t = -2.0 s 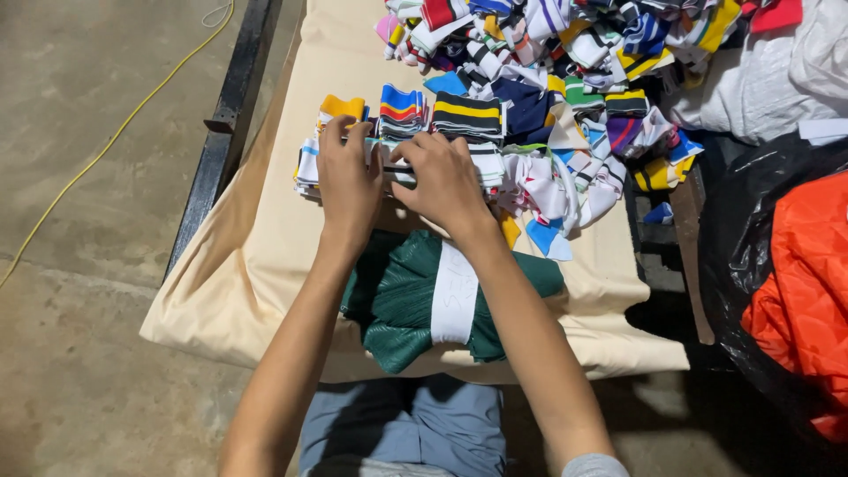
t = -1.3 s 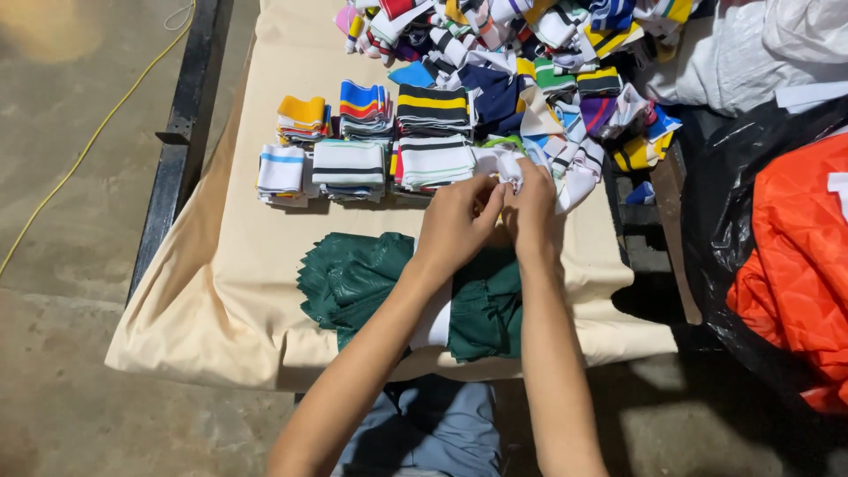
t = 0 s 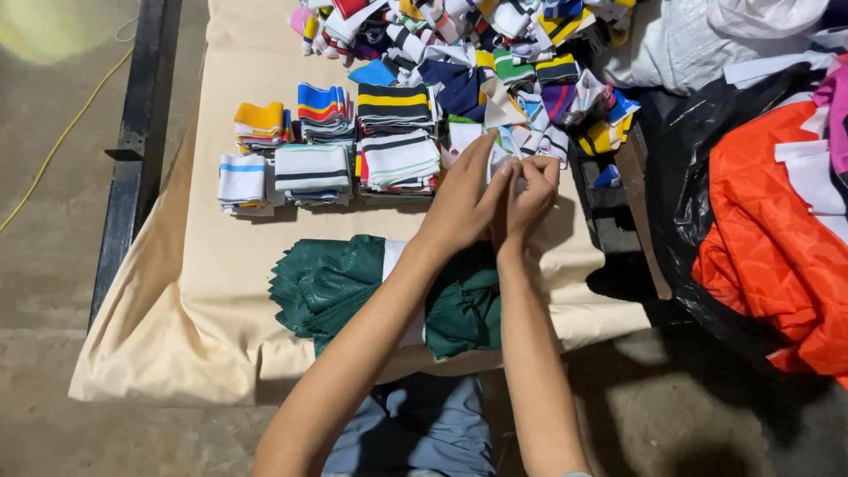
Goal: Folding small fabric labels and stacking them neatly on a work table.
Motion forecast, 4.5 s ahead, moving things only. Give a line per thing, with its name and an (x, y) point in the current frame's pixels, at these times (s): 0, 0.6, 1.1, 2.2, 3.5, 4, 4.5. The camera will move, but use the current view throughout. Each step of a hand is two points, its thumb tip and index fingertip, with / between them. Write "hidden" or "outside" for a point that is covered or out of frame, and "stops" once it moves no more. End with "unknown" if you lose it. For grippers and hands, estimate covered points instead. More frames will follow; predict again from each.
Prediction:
white fabric label with black stripe: (551, 144) (551, 144) (532, 140) (524, 113) (386, 191) (403, 186) (414, 188)
left hand: (512, 166)/(501, 127) (514, 148)/(511, 131) (521, 134)/(499, 130) (533, 106)/(528, 87) (343, 224)/(373, 235) (327, 210)/(330, 227) (356, 193)/(364, 195)
right hand: (506, 160)/(507, 184) (538, 155)/(534, 152) (526, 145)/(537, 138) (544, 116)/(537, 110) (422, 152)/(418, 107) (483, 131)/(496, 142) (462, 161)/(464, 173)

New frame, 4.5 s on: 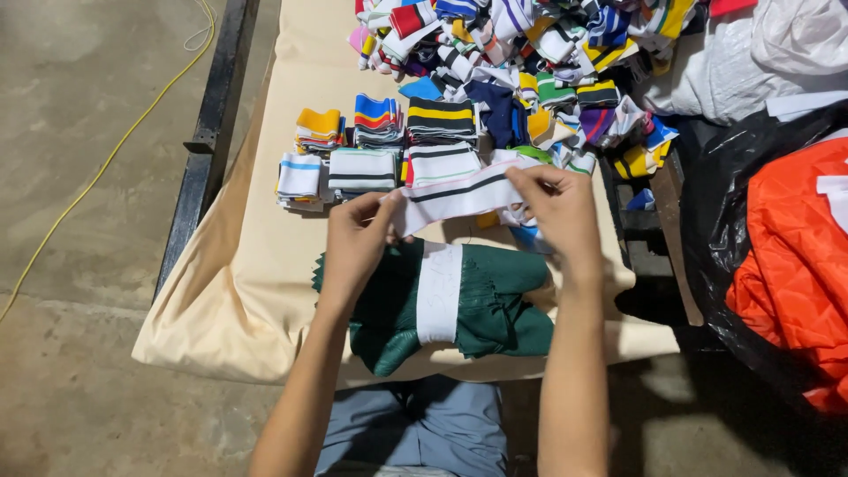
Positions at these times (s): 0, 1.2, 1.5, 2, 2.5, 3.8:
white fabric label with black stripe: (457, 195) (433, 219) (425, 206) (445, 220) (449, 209) (419, 219)
left hand: (403, 194)/(410, 197) (426, 200)/(437, 226) (390, 193)/(414, 209) (396, 204)/(417, 236) (389, 196)/(404, 222) (406, 205)/(411, 215)
right hand: (506, 173)/(506, 184) (428, 220)/(424, 220) (453, 203)/(444, 234) (461, 196)/(465, 192) (498, 197)/(492, 200) (430, 216)/(434, 190)

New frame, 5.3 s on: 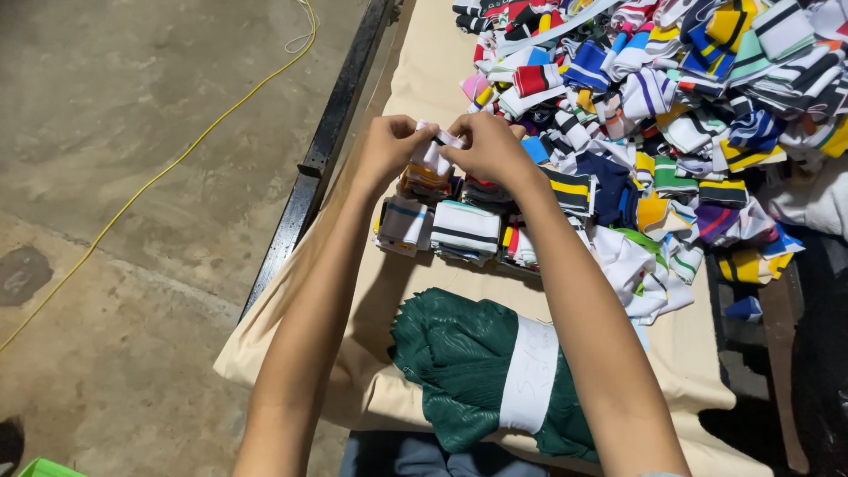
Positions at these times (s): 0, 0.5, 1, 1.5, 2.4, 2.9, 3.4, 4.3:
white fabric label with black stripe: (435, 143) (424, 172) (426, 167) (431, 177) (429, 177) (425, 175) (426, 172) (432, 172)
left hand: (437, 131)/(430, 141) (425, 151)/(415, 156) (432, 142)/(426, 148) (422, 163)/(409, 159) (417, 199)/(428, 164) (417, 197)/(421, 161) (417, 198)/(422, 155) (409, 260)/(396, 208)
right hand: (446, 152)/(447, 143) (446, 160)/(439, 145) (439, 165)/(441, 157) (443, 164)/(441, 158) (428, 199)/(441, 169) (436, 201)/(437, 163) (438, 202)/(439, 158) (509, 304)/(506, 295)

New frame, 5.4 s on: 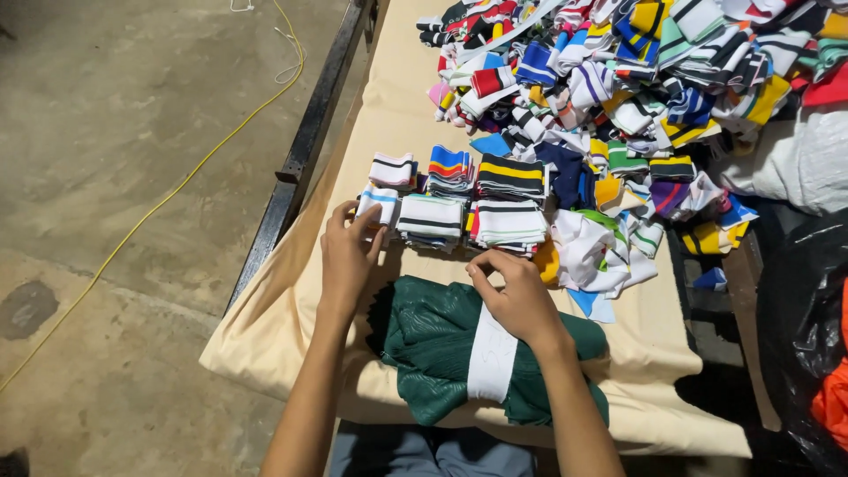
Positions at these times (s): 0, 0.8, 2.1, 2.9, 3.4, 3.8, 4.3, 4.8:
white fabric label with pink stripe: hidden hidden (614, 201) (626, 193) (602, 192) (602, 197) (570, 222) (618, 208)
bunch of mostly white fabric scraps: (591, 248) hidden (622, 229) (619, 222) (641, 199) (640, 210) (624, 230) (624, 230)
left hand: (382, 233)/(377, 207) (616, 193)/(603, 214) (599, 196)/(601, 194) (626, 219)/(619, 176) (603, 195)/(607, 185) (601, 189)/(612, 182) (587, 185)/(588, 211) (619, 226)/(613, 199)
right hand: (469, 264)/(467, 268) (578, 199)/(594, 192) (650, 214)/(642, 220) (628, 197)/(640, 203) (638, 211)/(645, 201) (617, 211)/(634, 204) (585, 227)/(583, 219) (647, 213)/(651, 198)

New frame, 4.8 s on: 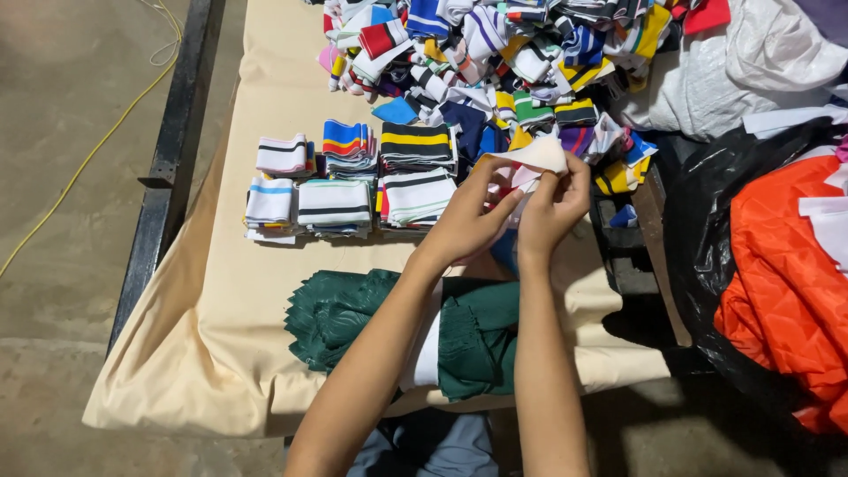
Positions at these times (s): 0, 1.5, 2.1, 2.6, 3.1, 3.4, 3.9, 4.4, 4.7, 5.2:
white fabric label with pink stripe: (523, 170) (494, 167) (488, 170) (426, 249) (420, 247) (424, 248) (441, 245) (437, 251) (435, 263) (427, 270)
left hand: (526, 190)/(518, 160) (492, 158)/(494, 121) (474, 257)/(482, 238) (430, 263)/(437, 248) (420, 272)/(428, 245) (428, 273)/(436, 244) (437, 281)/(444, 274) (412, 267)/(430, 255) (413, 263)/(435, 253) (412, 274)/(426, 256)
right hand: (553, 170)/(554, 155) (522, 155)/(508, 173) (549, 81)/(528, 88) (451, 221)/(462, 197) (442, 270)/(450, 260) (444, 276)/(456, 268) (473, 232)/(482, 236) (463, 260)/(473, 260) (460, 246)/(466, 248) (442, 272)/(450, 272)

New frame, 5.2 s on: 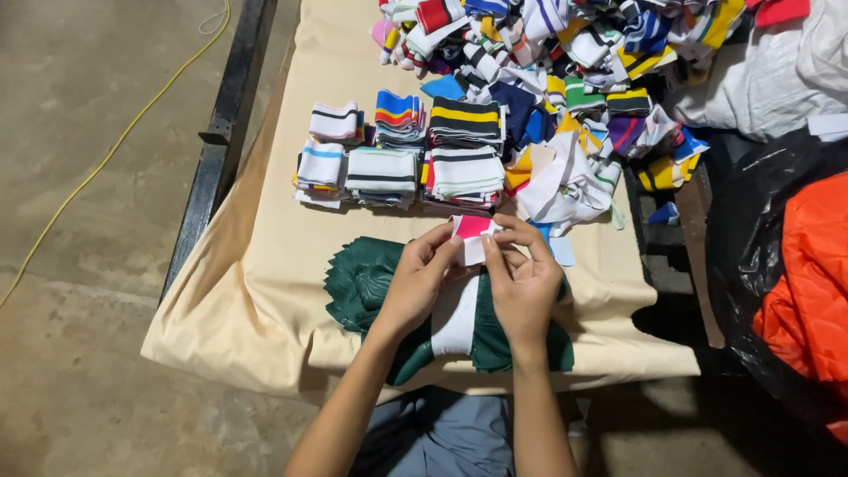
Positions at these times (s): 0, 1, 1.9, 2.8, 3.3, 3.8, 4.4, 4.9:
white fabric label with pink stripe: (473, 236) (480, 230) (480, 233) (474, 256) (462, 227) (463, 226) (470, 232) (458, 239)
left hand: (457, 238)/(471, 224) (466, 236)/(485, 243) (476, 242)/(491, 236) (467, 260)/(491, 278) (374, 244)/(395, 255) (358, 224)/(375, 223) (456, 238)/(462, 235) (450, 233)/(470, 228)
right hand: (489, 238)/(496, 238) (488, 241)/(497, 249) (496, 236)/(503, 236) (472, 246)/(470, 224) (560, 227)/(558, 206) (572, 224)/(578, 214) (483, 217)/(495, 207) (448, 241)/(454, 234)

